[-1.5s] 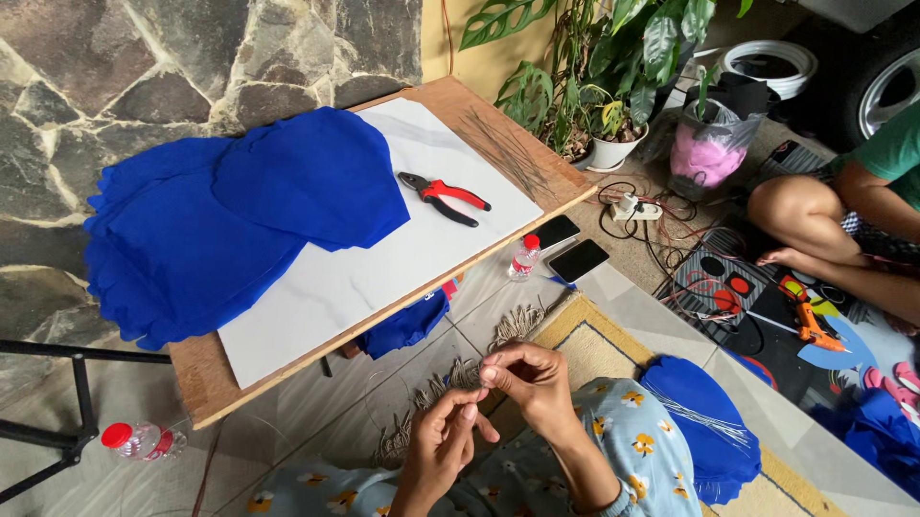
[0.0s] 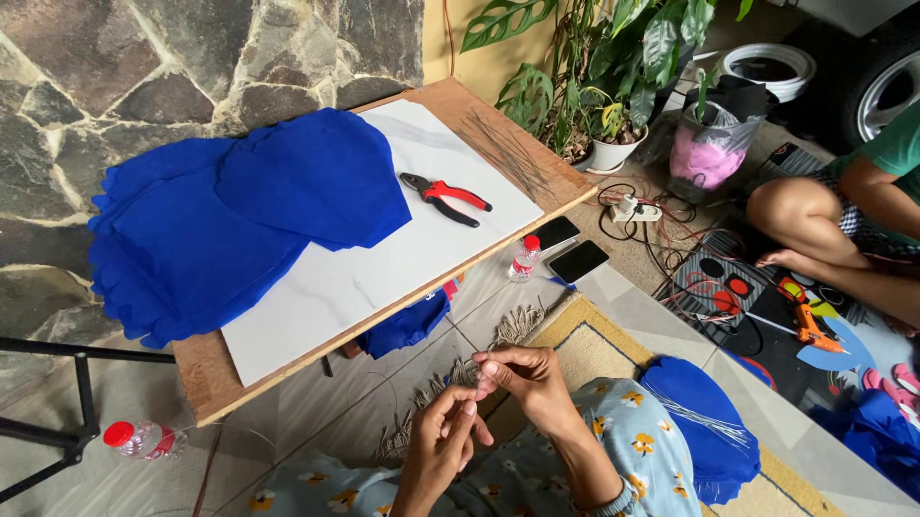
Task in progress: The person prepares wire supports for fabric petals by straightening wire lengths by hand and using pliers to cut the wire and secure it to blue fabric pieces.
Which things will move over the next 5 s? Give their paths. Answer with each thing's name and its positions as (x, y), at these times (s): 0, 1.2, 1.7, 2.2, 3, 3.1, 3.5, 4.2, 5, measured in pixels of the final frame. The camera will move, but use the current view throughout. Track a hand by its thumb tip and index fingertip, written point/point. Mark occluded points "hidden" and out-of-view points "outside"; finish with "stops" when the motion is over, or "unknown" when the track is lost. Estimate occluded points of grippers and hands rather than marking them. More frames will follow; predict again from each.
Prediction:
thin silver wire length: (476, 376) (486, 370) (498, 364) (498, 357) (498, 339) (499, 338) (488, 350) (667, 267) (567, 308)
left hand: (476, 403)/(486, 406) (461, 408)/(478, 388) (460, 411)/(482, 388) (457, 406)/(481, 384) (441, 402)/(465, 379) (432, 405)/(464, 377) (435, 419)/(450, 395) (553, 335)/(604, 293) (562, 325)/(567, 322)
right hand: (484, 366)/(473, 361) (506, 345)/(503, 347) (526, 329)/(521, 323) (525, 325)/(519, 322) (537, 303)/(532, 298) (537, 301)/(533, 298) (523, 297)/(515, 293) (769, 202)/(753, 197) (663, 273)/(577, 269)

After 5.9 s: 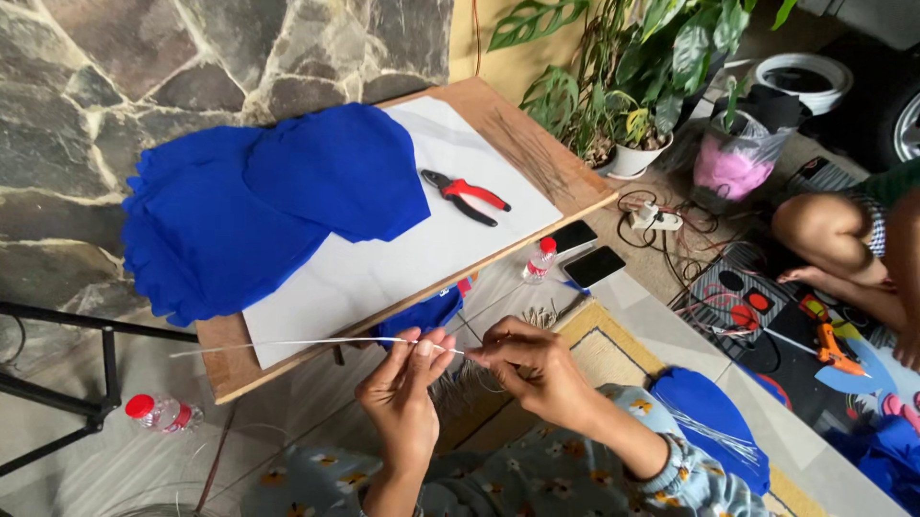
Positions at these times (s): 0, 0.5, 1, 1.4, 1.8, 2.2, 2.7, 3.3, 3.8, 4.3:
red and black pliers: (461, 192) (461, 192) (461, 192) (461, 192) (461, 192) (461, 192) (450, 192) (466, 412) (451, 414) (445, 403)
thin silver wire length: (345, 340) (341, 367) (353, 364) (355, 378) (364, 379) (356, 388) (348, 397) (349, 412) (362, 416) (364, 422)
left hand: (426, 346)/(427, 336) (422, 364)/(429, 360) (441, 366)/(445, 356) (426, 369)/(432, 367) (437, 374)/(444, 371) (442, 372)/(444, 373) (417, 363)/(422, 365) (397, 377)/(400, 381) (408, 383)/(408, 386) (414, 384)/(416, 391)
right hand: (484, 359)/(465, 355) (458, 360)/(445, 361) (458, 370)/(457, 375) (463, 373)/(467, 379) (471, 381)/(470, 383) (464, 376)/(454, 374) (438, 213)/(468, 200) (453, 452)/(453, 434) (446, 440)/(442, 435) (440, 426)/(440, 432)

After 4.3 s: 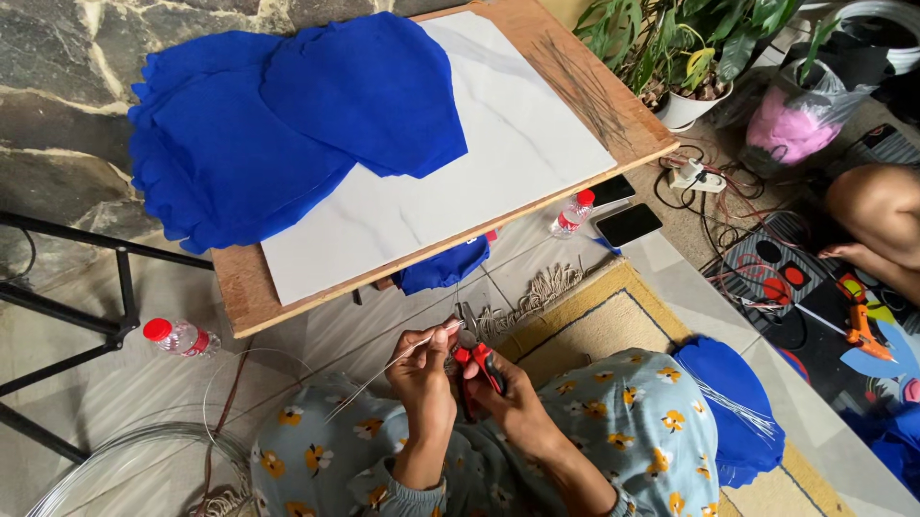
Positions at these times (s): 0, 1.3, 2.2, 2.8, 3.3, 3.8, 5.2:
thin silver wire length: (388, 366) (399, 365) (399, 364) (401, 364) (400, 363) (400, 364) (407, 364)
right hand: (467, 377)/(467, 383) (471, 372)/(472, 379) (470, 380)/(467, 367) (470, 380)/(476, 373) (468, 373)/(472, 369) (471, 367)/(461, 359) (470, 356)/(482, 387)

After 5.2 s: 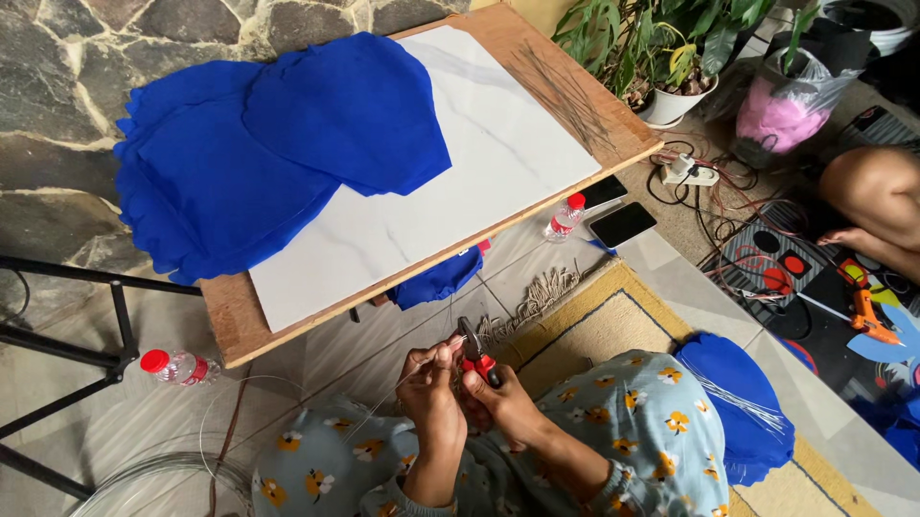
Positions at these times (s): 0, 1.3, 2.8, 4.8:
red and black pliers: (479, 363) (524, 380) (508, 149) (498, 139)
thin silver wire length: (402, 382) (380, 378) (402, 381) (503, 353)
right hand: (464, 370)/(479, 401) (510, 390)/(531, 414) (496, 167)/(516, 142) (546, 364)/(533, 360)

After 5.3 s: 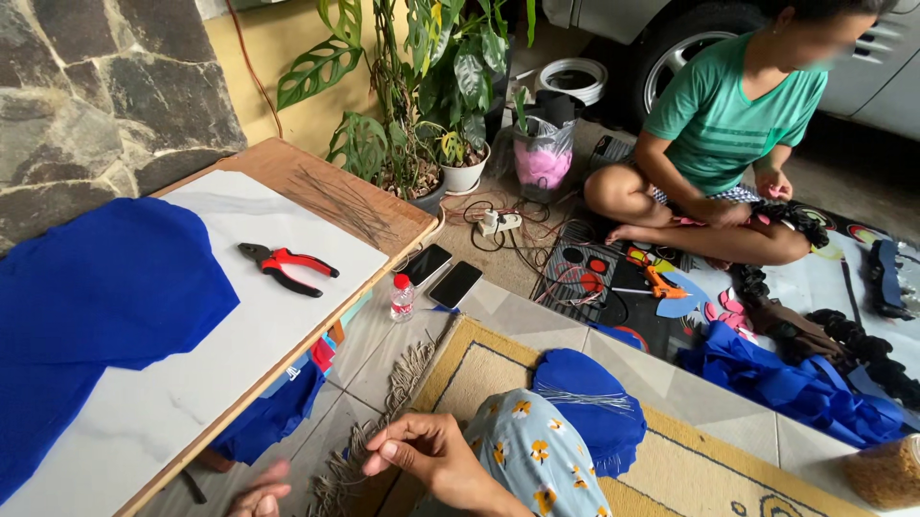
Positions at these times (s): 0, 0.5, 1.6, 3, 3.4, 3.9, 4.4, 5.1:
thin silver wire length: (328, 467) (340, 455) (391, 484) (361, 416) (407, 390) (421, 386) (397, 388) (335, 409)
thin silver wire length: hidden hidden hidden (345, 435) (307, 417) (261, 394) (308, 369) (335, 390)
right hand: (380, 447)/(369, 450) (402, 419)/(391, 421) (436, 458)/(430, 453) (382, 383)/(368, 383) (409, 368)/(395, 361) (412, 423)/(408, 377) (414, 435)/(412, 391) (383, 466)/(377, 412)

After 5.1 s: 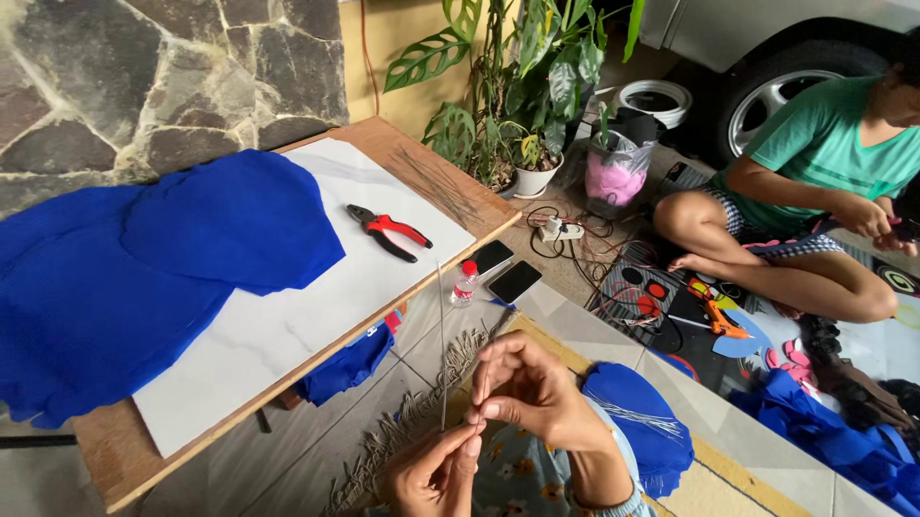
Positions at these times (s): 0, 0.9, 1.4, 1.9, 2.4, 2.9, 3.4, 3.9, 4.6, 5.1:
thin silver wire length: (443, 352) (452, 383) (462, 375) (480, 330) (451, 334) (449, 329) (450, 335) (454, 315) (424, 168) (420, 166)
thin silver wire length: (441, 337) (424, 326) (434, 332) (437, 355) (440, 378) (438, 377) (439, 379) (439, 383) (404, 345) (377, 332)
left hand: (474, 436)/(482, 426) (446, 419)/(457, 409) (441, 420)/(455, 402) (393, 419)/(366, 379) (427, 416)/(452, 391) (433, 417)/(457, 396) (434, 422)/(459, 400) (438, 416)/(458, 392) (418, 406)/(435, 386) (399, 403)/(414, 382)
right hand: (484, 408)/(484, 360) (472, 381)/(477, 353) (477, 365)/(482, 334) (488, 334)/(483, 325) (450, 336)/(450, 334) (461, 333)/(459, 327) (463, 331)/(462, 322) (451, 329)/(447, 333) (441, 171)/(435, 174) (447, 158)/(443, 167)

